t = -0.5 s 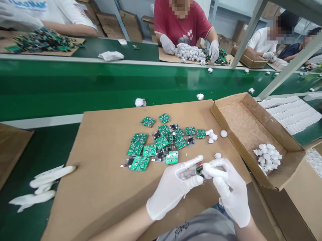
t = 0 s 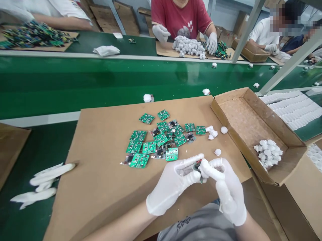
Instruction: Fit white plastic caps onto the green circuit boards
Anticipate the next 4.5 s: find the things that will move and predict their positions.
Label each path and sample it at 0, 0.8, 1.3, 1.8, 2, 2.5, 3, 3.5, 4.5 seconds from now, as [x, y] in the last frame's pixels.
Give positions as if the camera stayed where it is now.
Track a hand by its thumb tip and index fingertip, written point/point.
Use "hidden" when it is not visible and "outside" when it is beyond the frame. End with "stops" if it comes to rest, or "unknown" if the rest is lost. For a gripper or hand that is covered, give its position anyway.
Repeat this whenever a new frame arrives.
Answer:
green circuit board: [199, 170] [197, 183] [196, 184] [195, 187] [198, 182] [202, 175] [196, 180] [197, 186] [210, 185]
white plastic cap: [204, 171] hidden hidden hidden hidden [198, 176] hidden hidden hidden
white plastic cap: [218, 152] [218, 152] [218, 152] [218, 152] [218, 152] [224, 164] [201, 180] [201, 187] [207, 188]
left hand: [202, 173]/[205, 156] [203, 185]/[213, 185] [202, 183]/[205, 194] [206, 180]/[200, 195] [199, 174]/[204, 183] [195, 173]/[210, 158] [198, 185]/[209, 167] [202, 194]/[218, 174] [210, 188]/[217, 190]
right hand: [217, 183]/[202, 161] [201, 183]/[198, 170] [203, 191]/[202, 169] [195, 207]/[196, 171] [205, 210]/[201, 161] [220, 165]/[217, 163] [205, 185]/[193, 180] [209, 188]/[201, 184] [206, 200]/[220, 161]

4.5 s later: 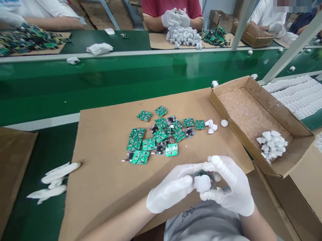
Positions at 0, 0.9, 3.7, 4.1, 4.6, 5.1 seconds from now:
green circuit board: [206, 180] [204, 177] hidden [202, 178] [201, 182] [200, 188]
white plastic cap: [203, 183] [197, 177] hidden [201, 173] [201, 178] [201, 185]
left hand: [205, 183]/[215, 185] [208, 183]/[208, 178] [199, 162]/[203, 179] [191, 160]/[207, 173] [194, 174]/[205, 181] [192, 184]/[194, 195]
right hand: [203, 195]/[214, 156] [199, 190]/[195, 159] [195, 178]/[196, 156] [201, 189]/[208, 153] [198, 197]/[206, 158] [196, 208]/[202, 161]

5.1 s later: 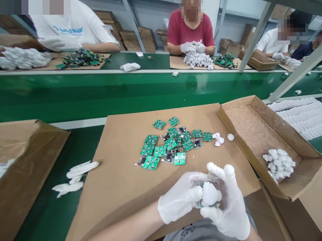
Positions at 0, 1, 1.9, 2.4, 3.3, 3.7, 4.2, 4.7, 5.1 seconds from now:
green circuit board: [209, 196] [206, 186] [202, 191] [207, 194] [208, 189] [208, 192] [210, 193] [209, 188] [208, 190]
white plastic cap: [210, 193] hidden [205, 189] [209, 192] [208, 185] [211, 190] stops
left hand: [204, 190]/[202, 204] [209, 198]/[210, 182] [202, 183]/[214, 185] [208, 178]/[211, 192] [200, 175]/[208, 192] [206, 178]/[208, 198] [206, 180]/[210, 198] [204, 176]/[206, 195] [201, 174]/[211, 190]
right hand: [204, 217]/[212, 170] [204, 204]/[205, 185] [208, 207]/[202, 190] [207, 212]/[194, 191] [215, 190]/[214, 163] [213, 199]/[200, 179] [204, 219]/[213, 163] [207, 207]/[213, 166] [206, 215]/[212, 169]

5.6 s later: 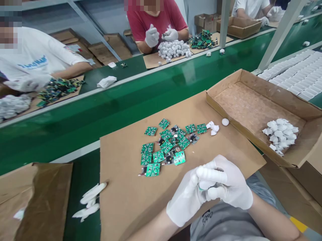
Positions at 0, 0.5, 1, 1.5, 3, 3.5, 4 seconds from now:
green circuit board: [203, 184] [202, 187] [208, 185] [210, 179] hidden hidden [207, 177]
white plastic cap: [206, 182] [204, 184] [206, 185] [209, 184] hidden hidden [205, 174]
left hand: [196, 172]/[212, 180] [197, 173]/[212, 179] [201, 188]/[208, 166] [206, 194]/[213, 163] unknown
right hand: [213, 206]/[186, 181] [206, 208]/[191, 192] [211, 236]/[223, 154] [210, 191]/[214, 162] [196, 165]/[196, 168] unknown

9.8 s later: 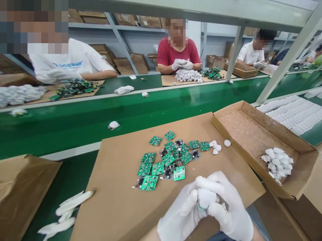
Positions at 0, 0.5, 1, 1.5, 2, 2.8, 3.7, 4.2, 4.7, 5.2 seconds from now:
green circuit board: [205, 202] [207, 198] [207, 188] [207, 191] [209, 198] [199, 182] [201, 111] stops
white plastic cap: [206, 197] [205, 194] [209, 193] [210, 196] [207, 196] [200, 181] [201, 110] stops
green circuit board: [179, 173] [179, 173] [179, 173] [179, 173] [179, 173] [179, 173] hidden hidden [182, 164] [195, 171]
left hand: [197, 191]/[204, 205] [196, 190]/[208, 181] [206, 203]/[204, 176] [207, 203]/[206, 176] [199, 191]/[212, 181] [187, 170]/[205, 174] [187, 176]/[194, 158] [174, 175]/[188, 162] [183, 170]/[189, 158] [189, 173]/[193, 164]
right hand: [211, 214]/[198, 182] [215, 224]/[215, 170] [217, 203]/[224, 179] [215, 212]/[216, 183] [207, 212]/[216, 172] [202, 186]/[194, 162] [193, 118]/[188, 107] [269, 150]/[265, 144] [270, 153]/[270, 148] [266, 137]/[278, 145]

